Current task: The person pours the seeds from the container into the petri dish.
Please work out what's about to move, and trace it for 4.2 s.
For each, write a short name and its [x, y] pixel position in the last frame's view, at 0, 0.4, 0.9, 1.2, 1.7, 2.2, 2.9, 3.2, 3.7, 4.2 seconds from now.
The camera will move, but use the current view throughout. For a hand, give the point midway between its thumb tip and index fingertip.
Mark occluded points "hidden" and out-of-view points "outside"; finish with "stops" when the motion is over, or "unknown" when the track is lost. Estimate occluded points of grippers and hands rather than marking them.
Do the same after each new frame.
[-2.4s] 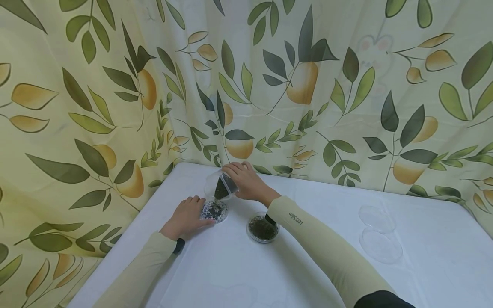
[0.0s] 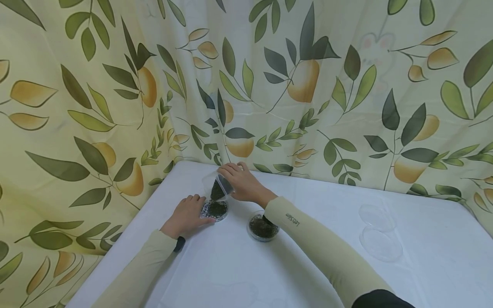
clear plastic seed container: [218, 186] [216, 184] [221, 184] [223, 185] [227, 186] [231, 187] [258, 183] [274, 184] [288, 190] [297, 192]
right hand: [233, 182] [232, 179] [237, 179] [241, 179] [245, 181] [247, 182] [275, 181] [290, 183] [305, 189] [313, 190]

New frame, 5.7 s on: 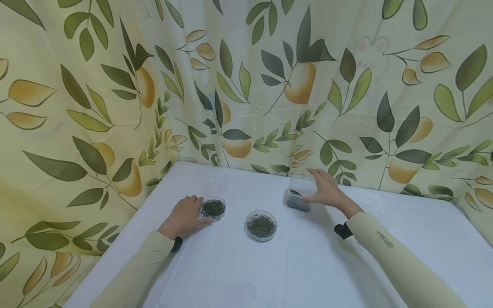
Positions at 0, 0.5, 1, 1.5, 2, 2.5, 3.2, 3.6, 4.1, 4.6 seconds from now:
clear petri dish lid: [215, 186] [215, 186] [215, 186] [215, 186] [212, 187] [213, 189] [217, 186] [224, 186] [228, 188] [225, 192]
right hand: [312, 183] [279, 170] [244, 174] [228, 180] [225, 185] [225, 186] [230, 184] [236, 185] [238, 187] [233, 193]

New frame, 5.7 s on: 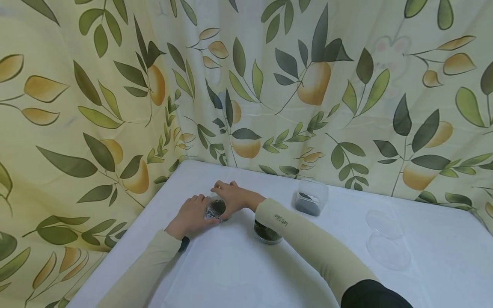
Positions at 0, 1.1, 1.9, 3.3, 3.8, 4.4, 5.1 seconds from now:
left hand: [223, 210] [223, 211] [223, 208] [287, 202] [302, 196] [317, 191] [318, 191]
right hand: [223, 204] [222, 212] [238, 207] [327, 218] [362, 224] [386, 233] [404, 248]

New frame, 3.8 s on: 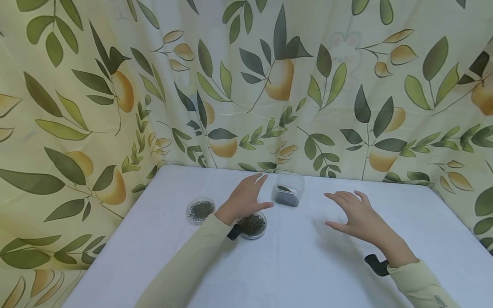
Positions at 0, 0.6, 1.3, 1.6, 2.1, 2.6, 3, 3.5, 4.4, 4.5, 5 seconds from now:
clear plastic seed container: [288, 190] [288, 190] [288, 190] [289, 190] [290, 190] [289, 190] [289, 190] [291, 190] [314, 190] [317, 191] [329, 195]
left hand: [278, 189] [292, 183] [294, 182] [294, 183] [295, 184] [295, 184] [295, 184] [298, 184] [320, 188] [322, 188] [332, 190]
right hand: [334, 209] [355, 215] [373, 227] [377, 231] [377, 233] stops

